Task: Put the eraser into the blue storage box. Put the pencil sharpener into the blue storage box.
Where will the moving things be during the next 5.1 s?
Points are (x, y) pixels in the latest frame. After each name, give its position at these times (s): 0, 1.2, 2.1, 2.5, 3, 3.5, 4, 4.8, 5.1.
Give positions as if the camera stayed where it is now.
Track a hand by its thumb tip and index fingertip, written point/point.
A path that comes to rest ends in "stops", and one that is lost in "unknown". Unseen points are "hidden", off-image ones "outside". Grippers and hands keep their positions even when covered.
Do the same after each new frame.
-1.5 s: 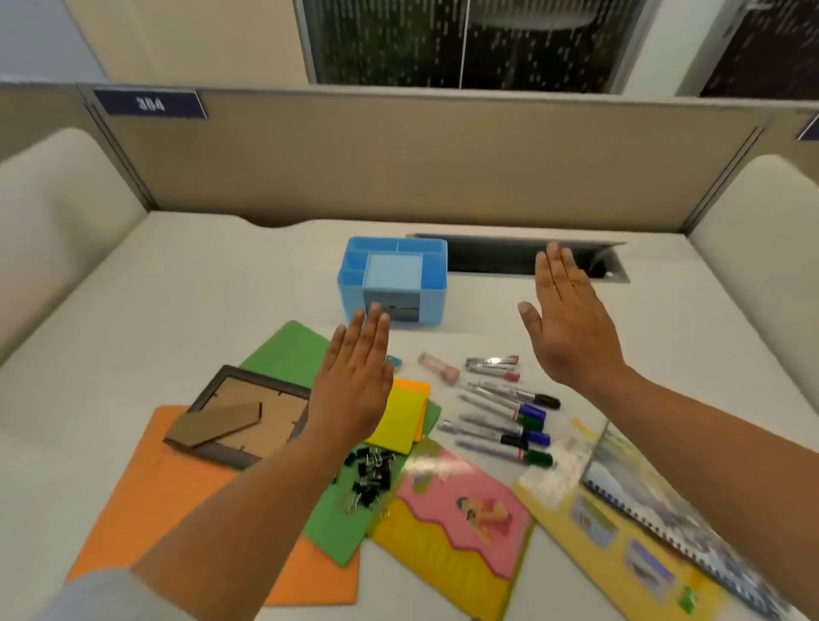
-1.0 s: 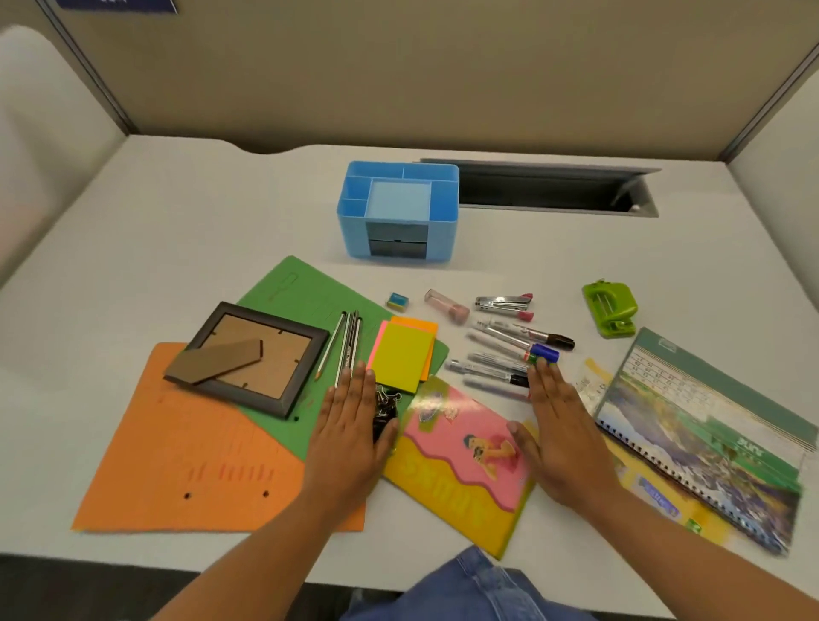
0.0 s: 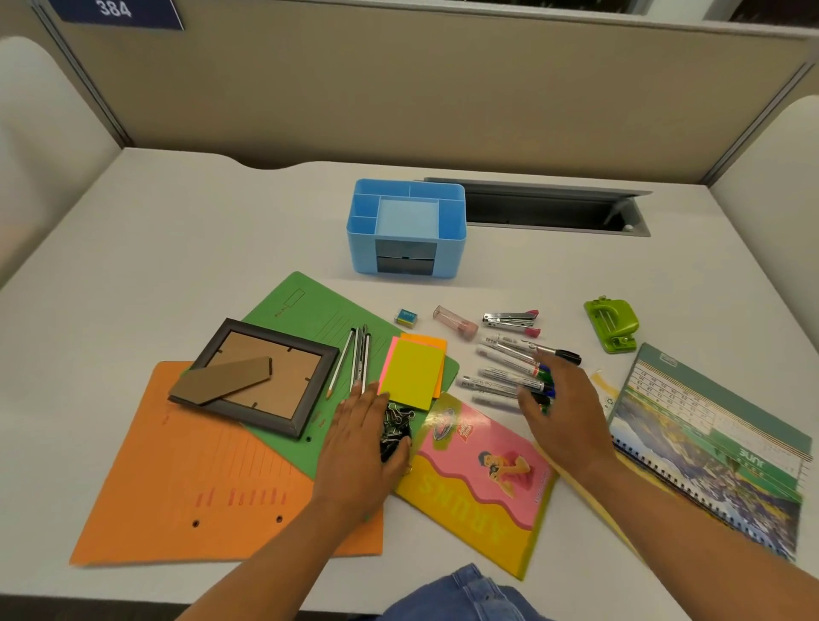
pink tube eraser: (454, 321) (448, 294) (359, 170) (358, 194) (365, 210) stops
small blue pencil sharpener: (406, 318) (406, 318) (406, 318) (406, 318) (406, 318) (406, 318) (406, 316) (379, 197) (369, 193)
left hand: (409, 433)/(388, 387) (425, 310)/(424, 273) (358, 170)/(356, 152) (359, 191)/(359, 175) (367, 202)/(354, 201) (344, 232)/(336, 218) (354, 295)/(323, 275) stops
right hand: (520, 387)/(531, 355) (454, 302)/(455, 287) (418, 257)/(418, 247) (421, 287)/(411, 274) (414, 288)/(409, 280) (419, 310)/(398, 295) (402, 318)/(400, 308) (378, 206)/(378, 191) (362, 200)/(362, 186)

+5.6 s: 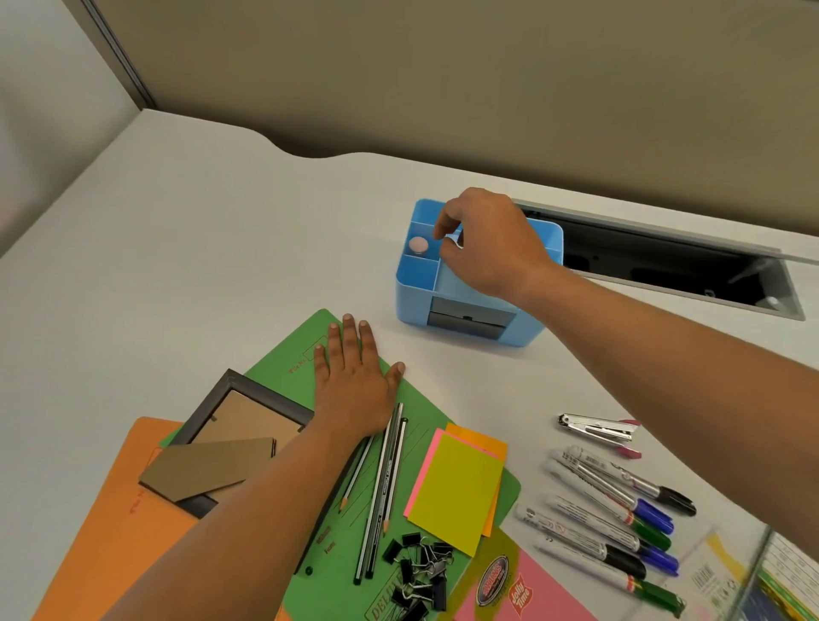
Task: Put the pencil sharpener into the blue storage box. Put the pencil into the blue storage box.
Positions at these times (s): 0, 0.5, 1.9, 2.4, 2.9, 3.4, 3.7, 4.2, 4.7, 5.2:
black and silver striped pencil: (358, 469) (358, 469) hidden (398, 383) (389, 244) (396, 273) (408, 274) (408, 264) stops
left hand: (396, 358)/(359, 317) (400, 472)/(392, 445) (357, 451)/(370, 454) (393, 386)/(373, 397) (400, 252)/(393, 242) (409, 276)/(401, 269) (412, 283)/(405, 275) (385, 438)/(381, 443) (365, 542)/(348, 547) (369, 556)/(354, 571)
right hand: (447, 237)/(439, 236) (493, 446)/(496, 434) (469, 551)/(464, 520) (466, 554)/(462, 520) (467, 554)/(464, 524) (463, 568)/(465, 534) (462, 566)/(464, 533) (465, 556)/(463, 519) (465, 553)/(465, 516) (461, 538)/(461, 503)

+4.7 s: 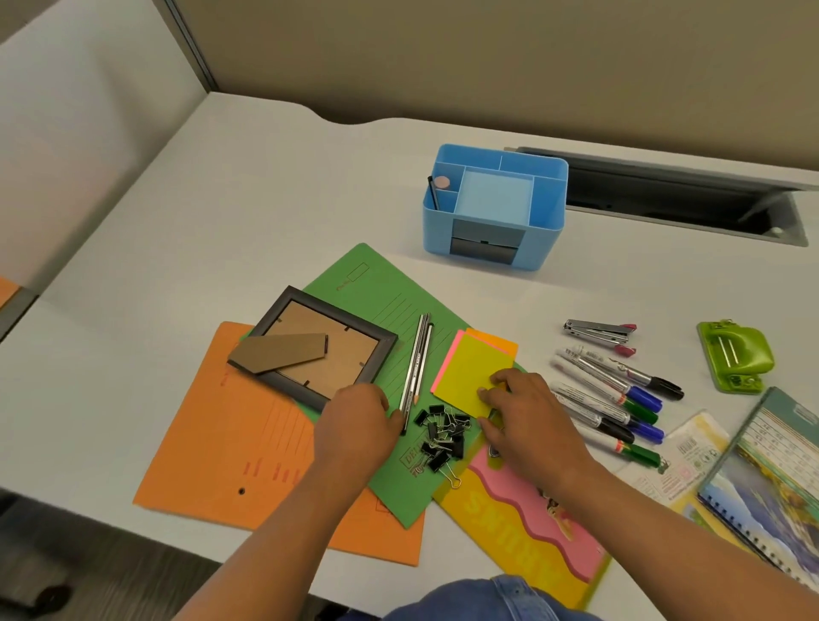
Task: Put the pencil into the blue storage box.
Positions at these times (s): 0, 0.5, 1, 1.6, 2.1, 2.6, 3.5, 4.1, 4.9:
black and silver striped pencil: (412, 365) (416, 366) (436, 332) (448, 171) (456, 163) (446, 194) stops
black and silver striped pencil: (417, 379) (417, 379) (417, 379) (417, 379) (417, 379) (417, 379) (417, 379) (422, 368) (447, 316)
left hand: (399, 405)/(385, 411) (402, 414)/(390, 423) (408, 395)/(405, 398) (435, 323)/(422, 305) (422, 360)/(410, 347) (413, 376)/(402, 359) (420, 399)/(408, 403) (403, 402)/(394, 413) (428, 371)/(415, 352)
right hand: (480, 419)/(480, 396) (476, 403)/(477, 383) (465, 290)/(462, 282) (474, 122)/(469, 98) (472, 125)/(462, 115) (450, 176)/(444, 154) (484, 396)/(481, 381) (483, 406)/(478, 397) (484, 271)/(482, 267)

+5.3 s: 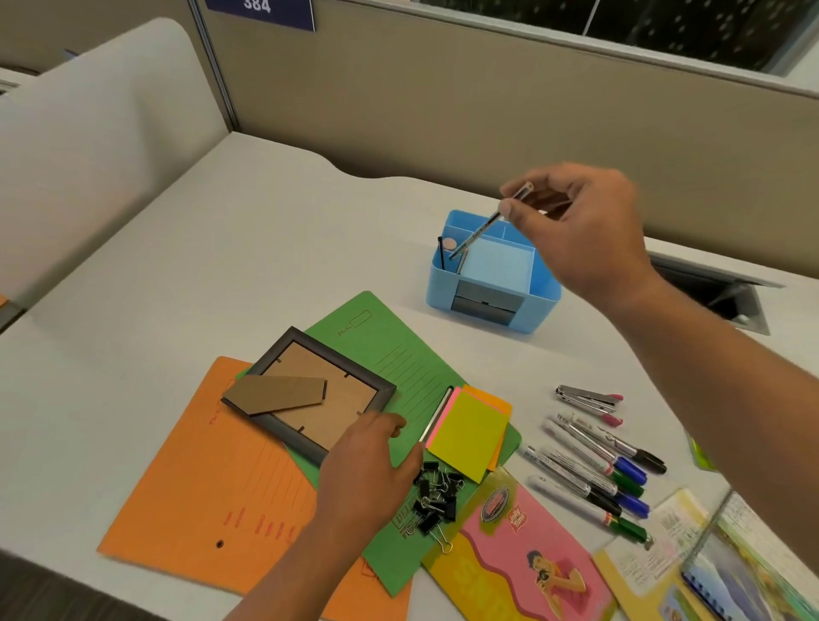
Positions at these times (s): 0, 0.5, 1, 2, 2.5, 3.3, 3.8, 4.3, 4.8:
black and silver striped pencil: (488, 224) (449, 243) (463, 263) stops
black and silver striped pencil: (436, 415) (436, 415) (436, 415) (452, 405) (470, 360) (453, 242) (455, 249) (457, 262) hidden
left hand: (426, 439)/(410, 416) (422, 433)/(409, 412) (422, 422)/(417, 412) (428, 437)/(426, 435) (461, 390)/(456, 416) (401, 461)/(410, 426) (396, 461)/(409, 423) (398, 462)/(410, 425) (410, 474)/(415, 416)
right hand: (504, 199)/(504, 192) (446, 233)/(445, 227) (495, 253)/(493, 230) (504, 409)/(505, 395) (462, 393)/(453, 379) (461, 235)/(458, 233) (464, 236)/(459, 234) (470, 246)/(466, 242) (536, 425)/(522, 423)

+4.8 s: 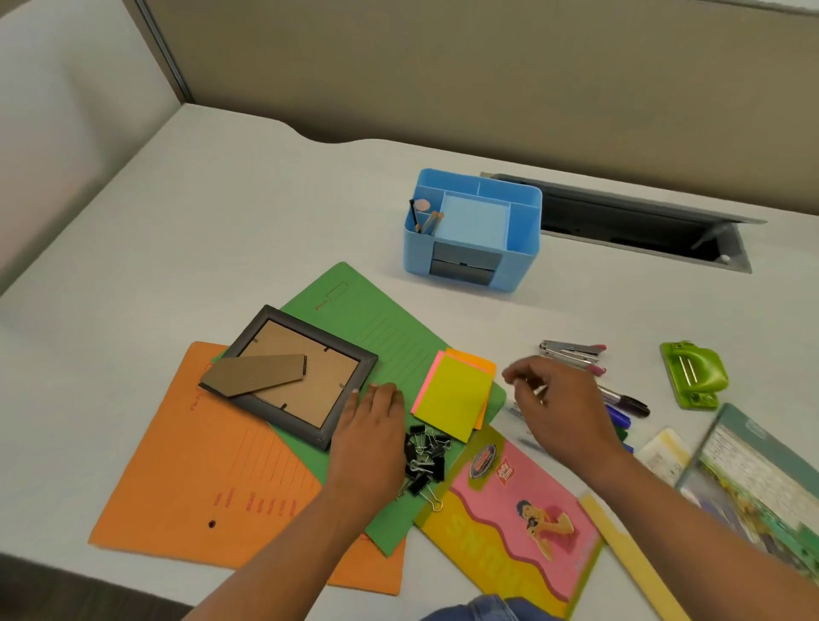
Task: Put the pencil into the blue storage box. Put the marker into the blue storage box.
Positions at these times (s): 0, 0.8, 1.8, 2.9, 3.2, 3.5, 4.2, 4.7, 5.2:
green-capped marker: (576, 451) (576, 451) (599, 448) (523, 216) (518, 240) stops
black-capped marker: (554, 427) (554, 427) (554, 427) (554, 427) (554, 427) (554, 427) (551, 439) (604, 243) (545, 233)
left hand: (397, 440)/(398, 383) (460, 396)/(428, 344) (591, 475)/(585, 417) (525, 221)/(529, 211) (509, 251)/(518, 227) (493, 253)/(507, 215) (458, 374)/(430, 336) (461, 374)/(427, 331) (465, 377)/(429, 331)
right hand: (517, 380)/(503, 379) (585, 491)/(582, 487) (608, 461)/(616, 445) (580, 411)/(581, 403) (582, 414)/(587, 408) (593, 440)/(592, 422) (574, 458)/(577, 448) (614, 249)/(615, 228) (544, 238)/(542, 222)

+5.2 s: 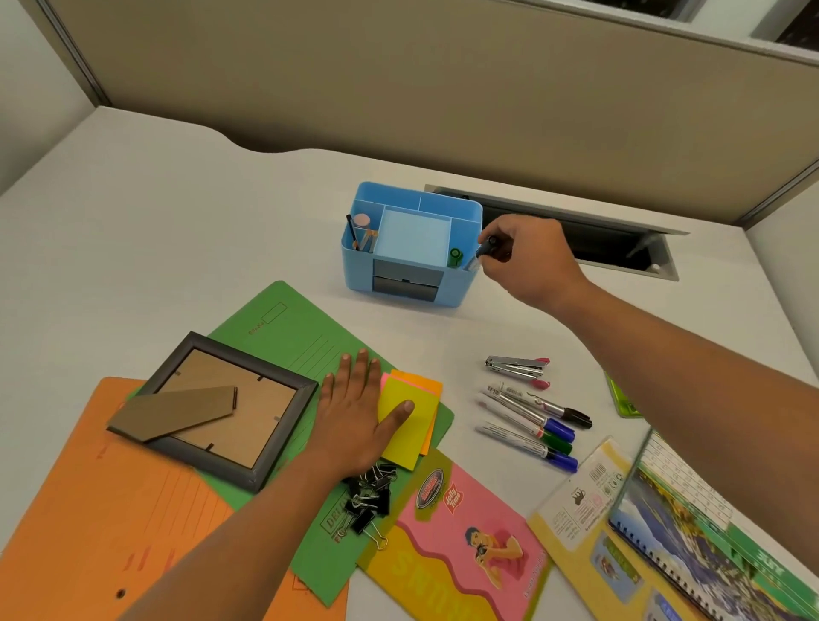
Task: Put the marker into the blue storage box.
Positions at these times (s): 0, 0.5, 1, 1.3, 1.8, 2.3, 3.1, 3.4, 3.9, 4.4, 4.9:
black-capped marker: (484, 251) (467, 263) stops
blue-capped marker: (527, 447) (527, 447) (527, 447) (532, 452) (529, 463) (503, 365) (478, 221) (458, 242) (472, 249) stops
green-capped marker: (526, 426) (526, 426) (526, 426) (526, 426) (526, 426) (526, 426) (526, 426) (526, 426) (527, 428) (522, 430) (545, 311)
left hand: (407, 403)/(373, 352) (408, 403)/(374, 352) (449, 447)/(427, 400) (466, 476)/(451, 436) (490, 478)/(490, 429) (492, 373)/(495, 349) (477, 219)/(473, 203) (465, 234)/(451, 226) (465, 315)/(457, 307) (432, 406)/(431, 397) (424, 378)/(404, 357)
right hand: (483, 256)/(480, 239) (482, 280)/(484, 252) (538, 426)/(528, 420) (548, 459)/(543, 448) (519, 460)/(525, 448) (517, 422)/(528, 402) (536, 439)/(538, 432) (534, 425)/(539, 420) (553, 454)/(554, 435) (548, 461)/(550, 448) (549, 321)/(555, 295)

